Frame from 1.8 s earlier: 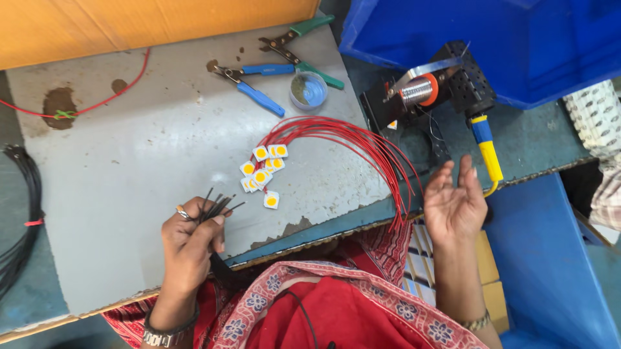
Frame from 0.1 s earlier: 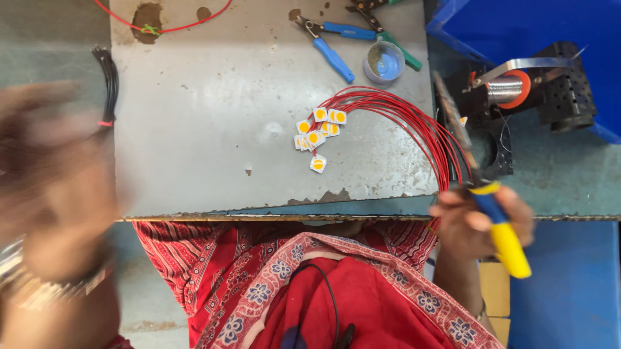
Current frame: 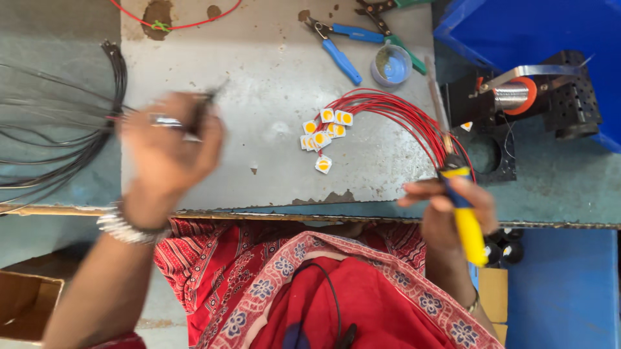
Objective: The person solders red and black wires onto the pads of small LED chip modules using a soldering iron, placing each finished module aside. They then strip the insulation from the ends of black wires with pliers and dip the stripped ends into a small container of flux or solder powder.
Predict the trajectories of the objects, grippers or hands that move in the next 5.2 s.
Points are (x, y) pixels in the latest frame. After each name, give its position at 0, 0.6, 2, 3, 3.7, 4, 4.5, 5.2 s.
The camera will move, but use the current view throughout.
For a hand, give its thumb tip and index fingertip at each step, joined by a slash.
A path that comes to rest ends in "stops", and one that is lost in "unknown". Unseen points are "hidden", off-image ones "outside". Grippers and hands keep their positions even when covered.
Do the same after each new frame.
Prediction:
yellow and blue soldering iron: (455, 174) (344, 110) (354, 95) (358, 89) (458, 149) (410, 159) (391, 153) (381, 154)
loose bunch of black wires: (136, 118) (206, 146) (212, 138) (218, 125) (219, 124) stops
left hand: (199, 121)/(193, 124) (284, 151)/(282, 140) (297, 145)/(300, 127) (303, 144)/(303, 132) (300, 147)/(312, 131) (302, 146)/(313, 131) stops
right hand: (444, 203)/(460, 180) (336, 139)/(329, 124) (332, 133)/(334, 108) (333, 135)/(339, 99) (477, 162)/(470, 137) (420, 152)/(422, 151) (396, 149)/(400, 149) (383, 148)/(388, 146)

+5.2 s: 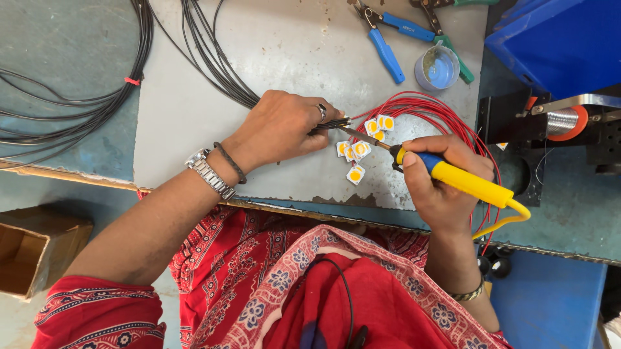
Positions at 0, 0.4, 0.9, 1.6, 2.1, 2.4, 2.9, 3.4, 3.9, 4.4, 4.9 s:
yellow and blue soldering iron: (406, 156) (409, 156) (405, 155) (410, 156) (423, 117) (369, 116) (376, 105) (383, 97) (382, 97) (380, 100) (453, 132)
loose bunch of black wires: (242, 94) (242, 93) (241, 92) (241, 92) (226, 86) (217, 83) (212, 74) (241, 94) stops
LED module with red wire: (344, 119) (345, 119) (346, 118) (345, 118) (338, 91) (343, 96) stops
LED module with red wire: (343, 148) (343, 148) (343, 148) (343, 148) (343, 148) (343, 148) (345, 140) (346, 131) (339, 130) stops
left hand: (322, 133)/(338, 117) (322, 133)/(337, 116) (321, 133)/(337, 116) (321, 132)/(337, 116) (315, 100)/(313, 89) (312, 83)/(301, 83) (311, 81)/(308, 71) (317, 134)/(323, 118) (321, 142)/(324, 130) (320, 144)/(332, 127) (320, 141)/(332, 127)
right hand: (409, 151)/(414, 150) (412, 151)/(418, 148) (408, 151)/(413, 145) (414, 151)/(419, 146) (392, 146)/(400, 124) (346, 161)/(354, 132) (350, 148)/(358, 117) (358, 139)/(362, 105) (348, 139)/(364, 108) (348, 140)/(363, 112) (444, 159)/(462, 131)

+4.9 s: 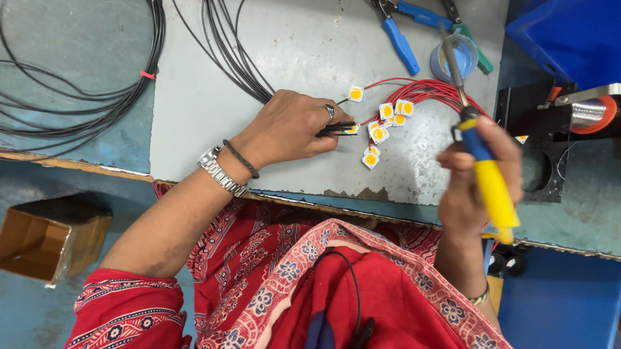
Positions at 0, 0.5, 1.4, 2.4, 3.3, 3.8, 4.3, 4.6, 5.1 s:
yellow and blue soldering iron: (471, 128) (441, 162) (424, 159) (426, 155) (417, 122) (393, 100) (403, 83) (398, 98) (399, 97)
loose bunch of black wires: (256, 87) (257, 85) (263, 85) (264, 84) (243, 75) (238, 75) (257, 87) stops
LED module with red wire: (352, 128) (353, 127) (357, 125) (359, 124) (348, 96) (354, 101) stops
LED module with red wire: (370, 160) (370, 160) (370, 160) (370, 160) (370, 160) (350, 139) (350, 124) (353, 130) (357, 131)
left hand: (332, 137)/(345, 122) (332, 135)/(348, 123) (338, 137)/(351, 124) (340, 135)/(352, 123) (330, 105)/(332, 90) (331, 85)/(322, 84) (338, 124)/(337, 112) (336, 136)/(336, 123) (335, 138)/(344, 125)
right hand: (460, 156)/(481, 127) (460, 159)/(456, 158) (436, 153)/(438, 152) (437, 148)/(438, 148) (390, 168)/(406, 139) (358, 139)/(374, 116) (350, 134)/(382, 91) (361, 137)/(380, 107) (359, 138)/(380, 105)

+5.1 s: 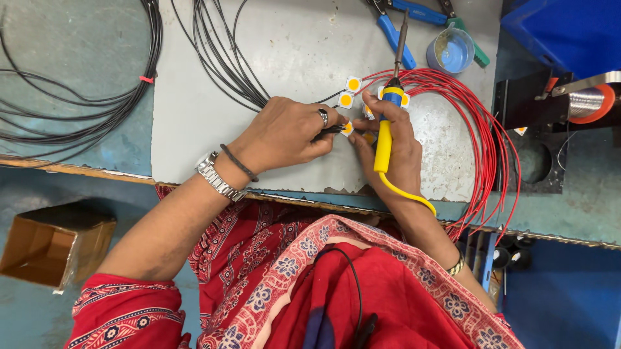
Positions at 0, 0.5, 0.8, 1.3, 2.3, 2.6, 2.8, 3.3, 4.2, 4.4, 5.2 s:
yellow and blue soldering iron: (392, 94) (443, 129) (463, 164) (431, 162) (428, 164) (425, 162) (420, 162) (426, 163) (391, 117) (390, 107) (399, 109)
loose bunch of black wires: (252, 91) (253, 93) (256, 92) (259, 93) (261, 95) (261, 95) (261, 94) (262, 95) (247, 89) (240, 87) (270, 100)
LED module with red wire: (346, 128) (347, 129) (348, 129) (350, 128) (351, 130) (350, 130) (352, 130) (351, 129) (349, 112) (346, 106) (346, 106)
LED module with red wire: hidden (370, 139) (370, 139) (370, 139) (370, 139) (370, 139) (370, 139) (370, 139) (370, 139) (364, 142) (348, 147)
left hand: (330, 137)/(339, 124) (328, 136)/(338, 127) (329, 139)/(343, 127) (331, 138)/(348, 126) (331, 138)/(348, 128) (332, 137)/(346, 128) (332, 138)/(347, 128) (331, 138)/(347, 128) (326, 120)/(326, 109) (322, 103)/(321, 96) (332, 153)/(334, 137)
right hand: (354, 136)/(373, 102) (443, 166)/(455, 131) (481, 170)/(481, 159) (441, 162)/(445, 158) (436, 165)/(440, 159) (435, 162)/(439, 156) (431, 162)/(433, 155) (436, 163)/(438, 157) (378, 152)/(377, 132) (369, 148)/(369, 124) (349, 155)/(379, 125)

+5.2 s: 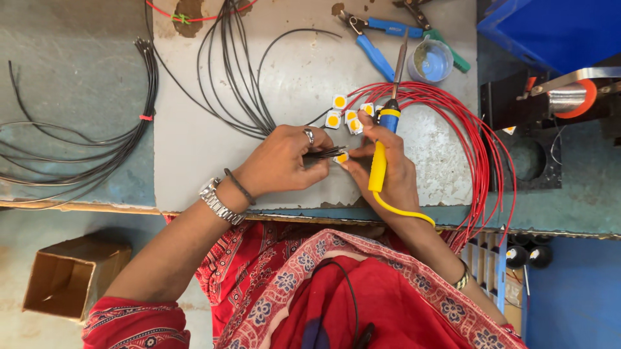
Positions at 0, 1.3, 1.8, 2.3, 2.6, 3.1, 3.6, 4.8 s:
yellow and blue soldering iron: (389, 115) (424, 130) (458, 180) (425, 181) (415, 184) (415, 183) (419, 181) (441, 115)
left hand: (326, 164)/(328, 148) (324, 166)/(338, 150) stops
right hand: (345, 165)/(371, 132) (403, 161)/(416, 137) (491, 187)/(480, 175) (448, 179)/(443, 176) (429, 184)/(429, 178) (425, 184)/(429, 176) (431, 181)/(433, 176) (438, 146)/(446, 119)

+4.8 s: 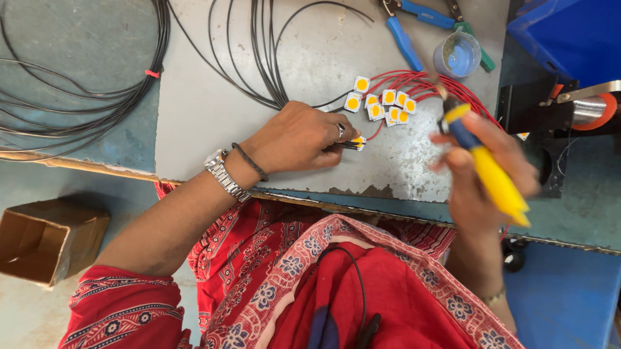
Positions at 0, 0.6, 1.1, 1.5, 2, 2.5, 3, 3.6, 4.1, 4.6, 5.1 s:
yellow and blue soldering iron: (459, 116) (451, 68) (389, 100) (402, 92) (407, 104) (446, 126) (448, 183) (428, 173) (429, 161) (438, 159) (419, 159)
loose bunch of black wires: (277, 91) (269, 86) (235, 75) (266, 90) (272, 98) (271, 95) (269, 94) stops
LED module with red wire: (358, 142) (354, 132) (358, 116) stops
LED module with red wire: hidden (378, 116) (347, 133) (350, 135) (355, 145) (355, 139) (352, 138) (353, 137) (351, 136) stops
left hand: (335, 151)/(349, 139) (335, 136)/(344, 123) (325, 90)/(322, 81) (334, 142)/(337, 130) (334, 158)/(344, 144) (334, 150)/(345, 139) (334, 148)/(336, 138) stops
right hand: (451, 147)/(463, 121) (383, 116)/(425, 87) (345, 142)/(370, 117) (354, 140)/(382, 108) (357, 151)/(388, 119) (425, 159)/(441, 135) (470, 187)/(468, 181) (442, 175)/(443, 170) (445, 159)/(445, 154) (452, 159)/(450, 156) (432, 160)/(432, 151)

